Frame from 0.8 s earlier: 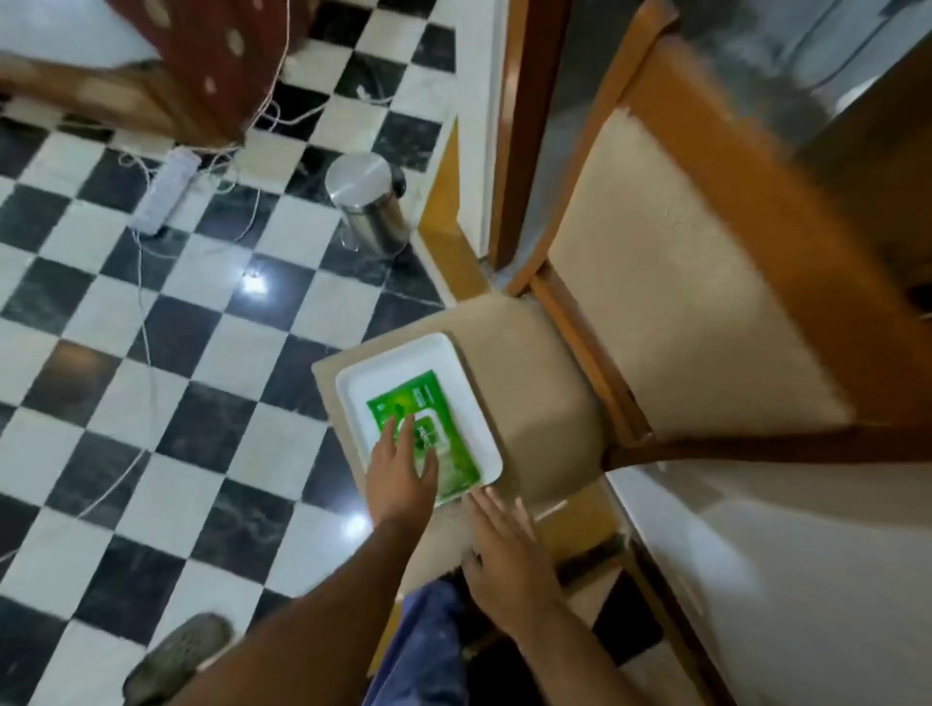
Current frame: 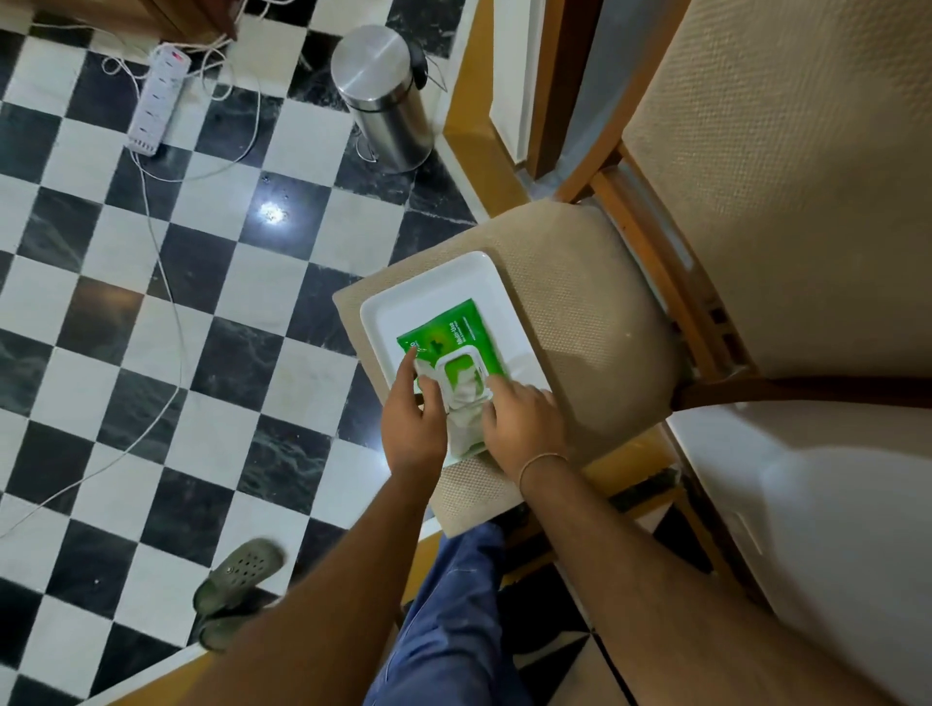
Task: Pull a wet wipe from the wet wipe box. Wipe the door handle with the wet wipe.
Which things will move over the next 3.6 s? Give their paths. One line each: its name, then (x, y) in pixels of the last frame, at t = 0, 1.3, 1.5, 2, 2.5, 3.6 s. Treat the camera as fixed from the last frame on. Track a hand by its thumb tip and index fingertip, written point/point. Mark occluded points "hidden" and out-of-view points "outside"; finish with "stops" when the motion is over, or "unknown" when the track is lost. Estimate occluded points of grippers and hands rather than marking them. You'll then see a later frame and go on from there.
green wet wipe pack: (456, 378) (494, 359) (457, 368) (447, 371) (447, 371) hidden
white wet wipe: hidden (598, 444) (617, 455) (676, 540) outside hidden
left hand: (423, 371)/(417, 344) (465, 371)/(444, 341) (450, 374)/(417, 330) (507, 404)/(477, 367) outside unknown
right hand: (490, 402)/(491, 392) (621, 435)/(625, 447) (637, 449)/(640, 458) (707, 549)/(707, 546) outside unknown

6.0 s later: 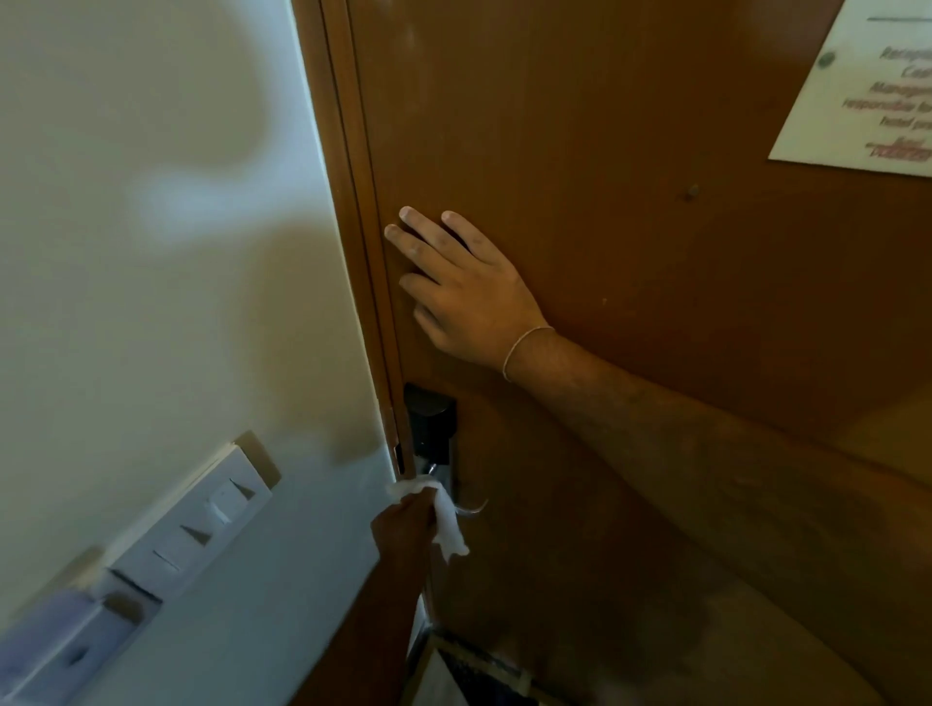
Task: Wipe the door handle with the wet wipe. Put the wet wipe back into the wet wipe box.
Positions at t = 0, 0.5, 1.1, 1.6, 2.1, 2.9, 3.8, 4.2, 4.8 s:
white wet wipe: hidden (492, 505) (462, 512) (426, 488) (464, 531) (432, 308) outside outside outside
right hand: (416, 295)/(418, 285) (415, 295)/(423, 293) (418, 294)/(427, 295) (415, 295)/(426, 300) (414, 299)/(423, 302) (447, 275)/(436, 272) outside outside outside

